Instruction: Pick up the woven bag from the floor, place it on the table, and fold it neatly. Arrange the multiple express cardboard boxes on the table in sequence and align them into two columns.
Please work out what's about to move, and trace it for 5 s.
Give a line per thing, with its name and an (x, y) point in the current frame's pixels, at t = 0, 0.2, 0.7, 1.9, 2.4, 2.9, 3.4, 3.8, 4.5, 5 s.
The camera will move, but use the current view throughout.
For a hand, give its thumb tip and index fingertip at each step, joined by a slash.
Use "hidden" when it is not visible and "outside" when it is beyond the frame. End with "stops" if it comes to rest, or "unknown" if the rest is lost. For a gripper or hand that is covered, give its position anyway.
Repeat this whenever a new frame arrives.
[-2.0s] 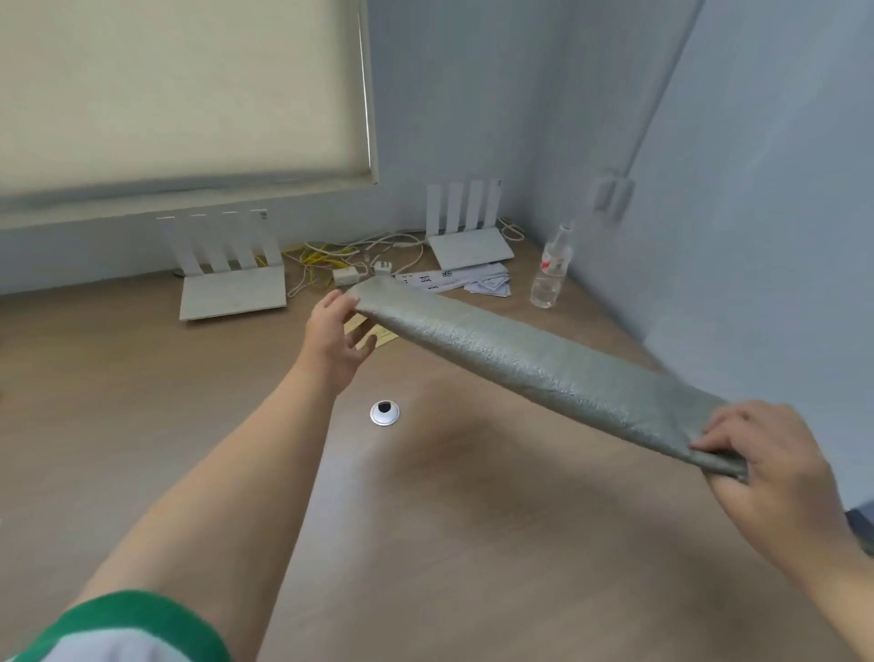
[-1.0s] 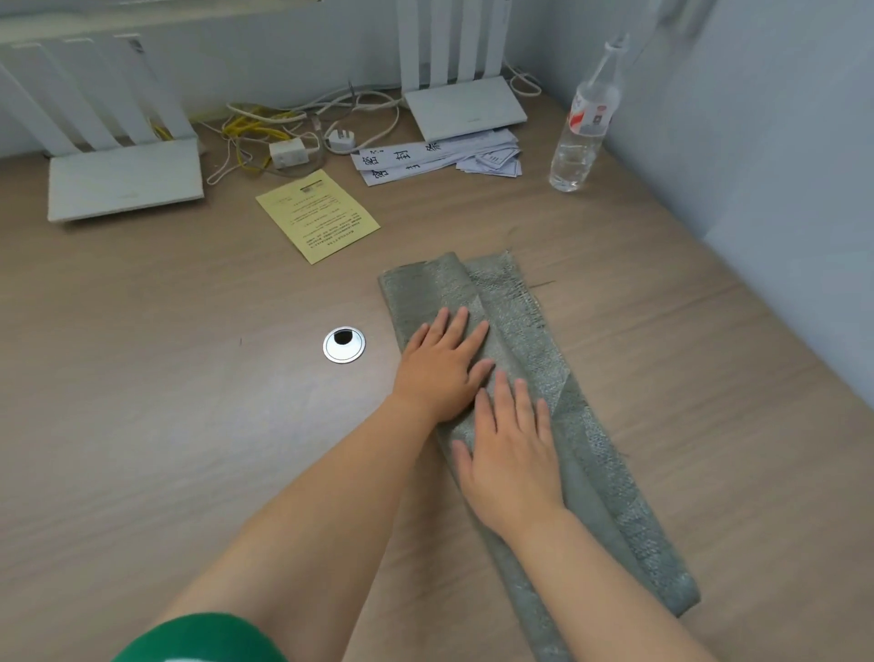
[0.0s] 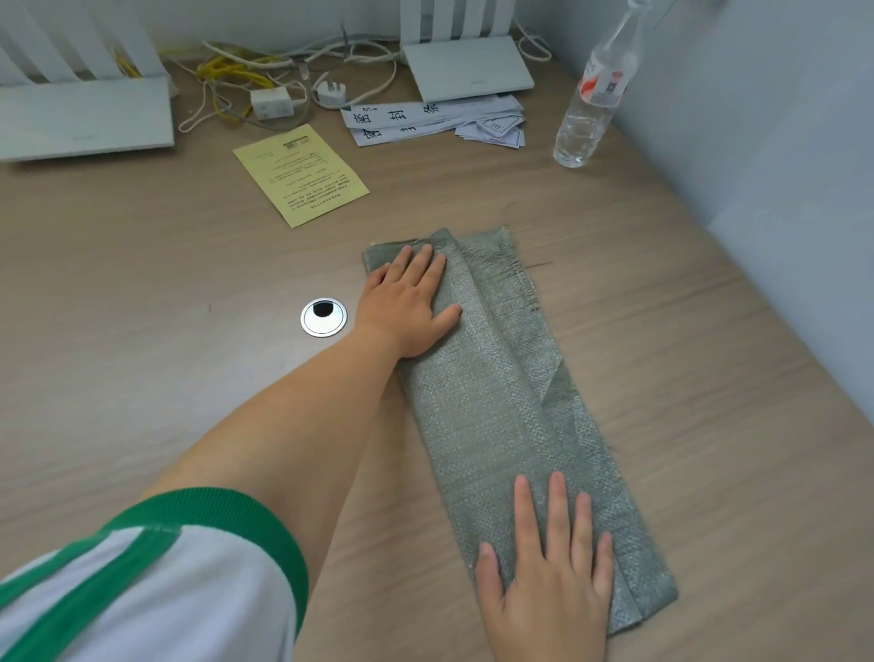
folded gray-green woven bag: (503, 416) (504, 416) (485, 438) stops
left hand: (458, 301)/(438, 251) (454, 313)/(442, 269) (392, 553)/(382, 448) unknown
right hand: (487, 550)/(528, 484) (487, 549)/(524, 482) (486, 568)/(514, 496) unknown

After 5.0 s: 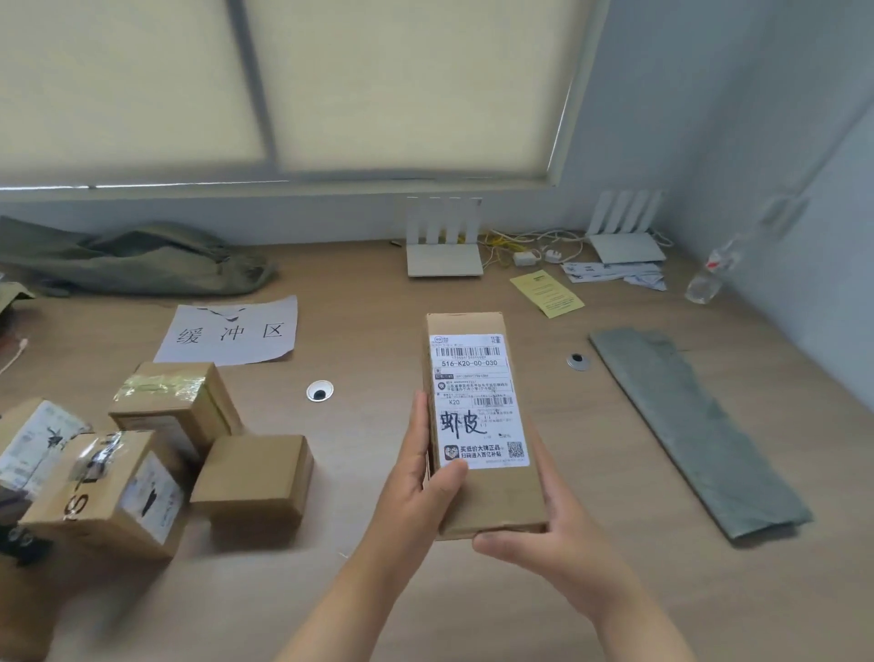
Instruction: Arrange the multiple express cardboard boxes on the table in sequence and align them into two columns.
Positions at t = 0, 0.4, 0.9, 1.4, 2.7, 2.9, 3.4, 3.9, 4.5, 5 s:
long narrow cardboard box with white label: (481, 420) (574, 427) (578, 405) (565, 367) stops
small taped cardboard box with white label: outside outside outside outside outside outside outside (271, 608) (459, 523) (593, 520)
left hand: (470, 466)/(432, 389) (588, 503)/(549, 411) (592, 454)/(572, 392) (578, 407)/(558, 357) outside/(105, 657) outside outside (226, 623)/(188, 537) (450, 526)/(423, 486) (587, 527)/(592, 498)
right hand: (476, 550)/(496, 416) (584, 509)/(593, 414) (596, 457)/(596, 390) (591, 409)/(586, 357) outside/(258, 577) outside/(259, 643) outside (293, 583)/(301, 541) (487, 533)/(483, 508) (617, 531)/(603, 511)

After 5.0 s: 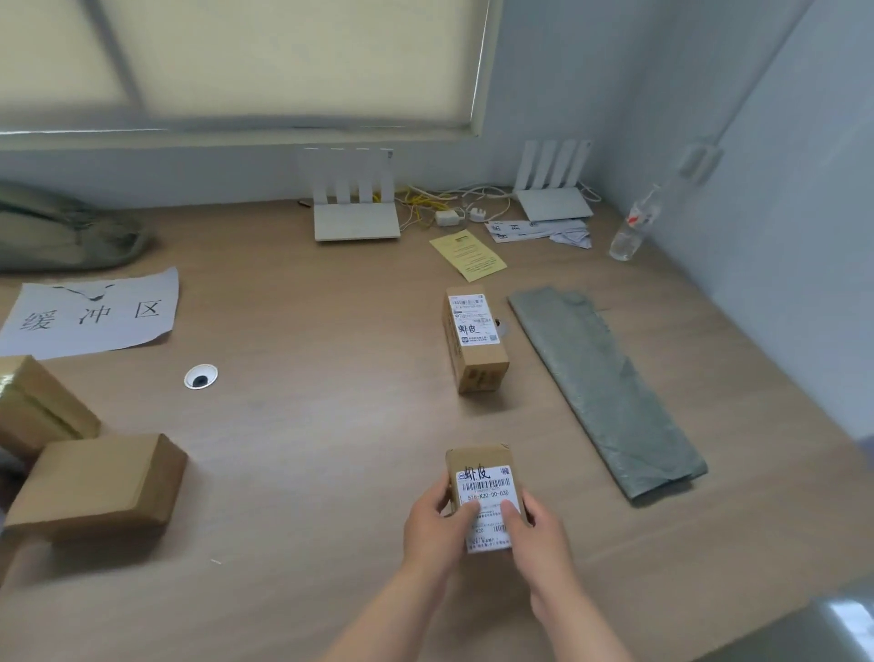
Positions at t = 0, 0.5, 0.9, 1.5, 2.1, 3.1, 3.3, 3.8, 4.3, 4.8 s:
small taped cardboard box with white label: (485, 498) (496, 439) (493, 419) (504, 413) stops
plain brown cardboard box with white label: (98, 487) (98, 487) (98, 487) (98, 487) (115, 482) (152, 473) (166, 473) (182, 490) (301, 451) (402, 413)
left hand: (470, 510)/(478, 478) (493, 450)/(494, 427) (492, 424)/(490, 407) (312, 475)/(292, 440) (42, 537)/outside outside outside/(5, 525) (35, 585)/(82, 512) (289, 548)/(264, 439) (405, 460)/(389, 393)
right hand: (504, 509)/(491, 490) (516, 440)/(509, 437) (512, 417)/(506, 415) (344, 454)/(348, 416) (88, 537)/(104, 475) (166, 469)/(158, 460) (172, 450)/(173, 468) (143, 489)/(188, 436) (290, 539)/(275, 448) (427, 449)/(413, 391)

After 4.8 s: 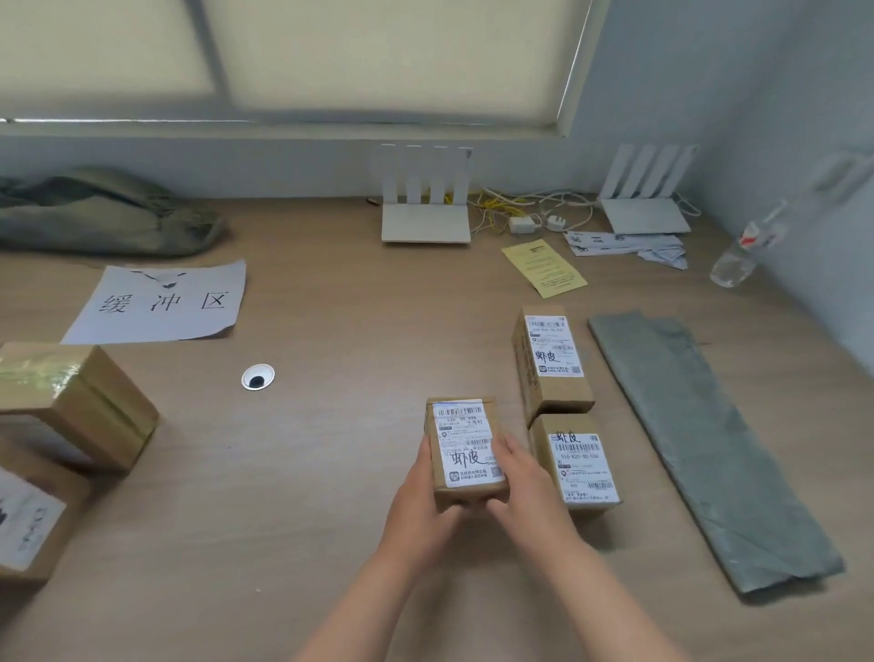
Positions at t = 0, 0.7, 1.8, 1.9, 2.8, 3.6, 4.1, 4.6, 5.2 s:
plain brown cardboard box with white label: (466, 448) (483, 361) (492, 355) stops
cardboard box with black lettering, marked 040563: (34, 512) (34, 512) (34, 512) (34, 512) (6, 494) (60, 540) (185, 502) (430, 559) (492, 488)
left hand: (470, 510)/(456, 429) (477, 406)/(460, 343) (163, 528)/(121, 461) (73, 555)/(19, 487) outside outside outside/(25, 496) (386, 599)/(397, 541) (484, 533)/(464, 471)
right hand: (495, 500)/(482, 428) (525, 421)/(514, 403) (175, 509)/(189, 428) (78, 537)/(104, 447) outside outside (41, 631)/(79, 521) (459, 595)/(448, 545) (520, 548)/(527, 546)

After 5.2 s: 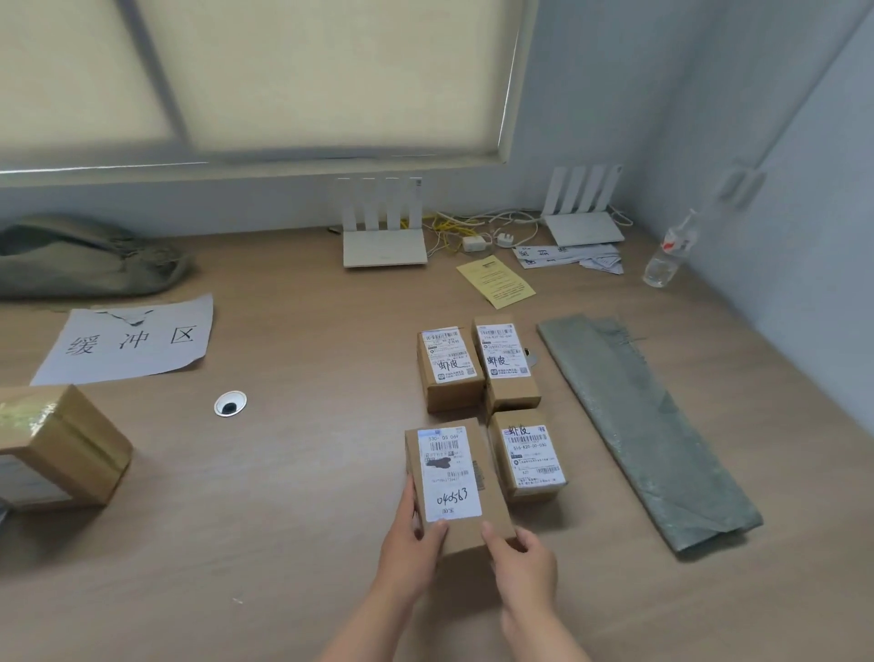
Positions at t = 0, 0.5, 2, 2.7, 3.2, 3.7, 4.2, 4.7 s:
cardboard box with black lettering, marked 040563: (456, 485) (467, 443) stops
cardboard box with shiny tape and orange-logo label: (57, 448) (57, 448) (57, 448) (42, 440) (45, 495) outside (75, 615) (462, 605)
left hand: (445, 521)/(424, 467) (452, 472)/(440, 433) outside outside outside outside outside (419, 598)/(402, 541)
right hand: (479, 532)/(486, 530) (490, 483)/(493, 488) outside (20, 478)/(35, 430) (38, 479)/(18, 454) outside (89, 627)/(96, 566) (489, 610)/(488, 561)

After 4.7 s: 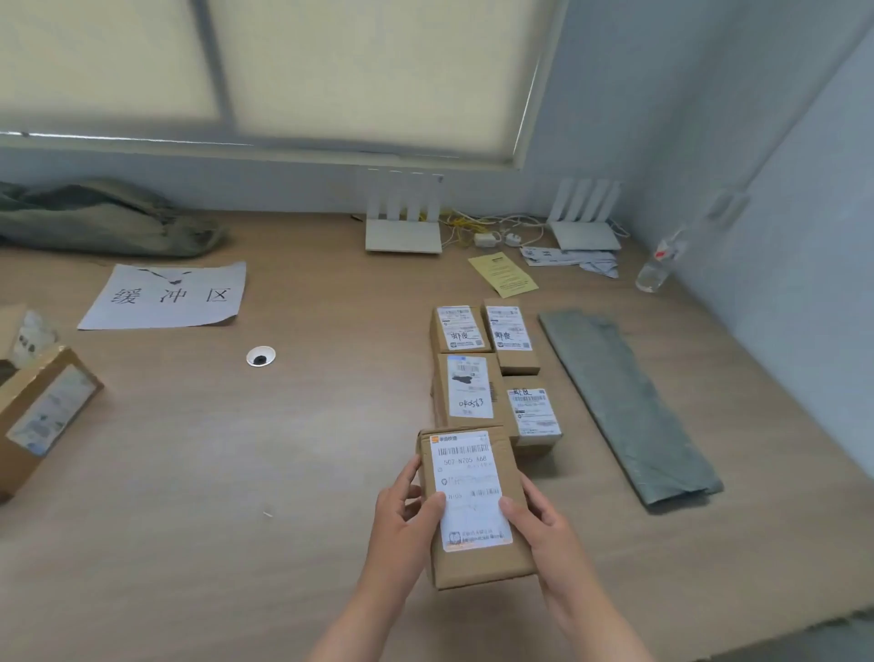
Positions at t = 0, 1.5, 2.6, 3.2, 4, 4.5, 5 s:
cardboard box with shiny tape and orange-logo label: (474, 505) (542, 497) stops
tape-covered cardboard box with bold handwritten label: outside outside outside outside outside (108, 494) (343, 532)
left hand: (441, 493)/(427, 454) (473, 463)/(471, 434) outside outside outside outside (295, 549)/(294, 495)
right hand: (497, 506)/(497, 473) (541, 440)/(538, 420) outside outside outside (62, 514)/(75, 449) (337, 564)/(348, 500)

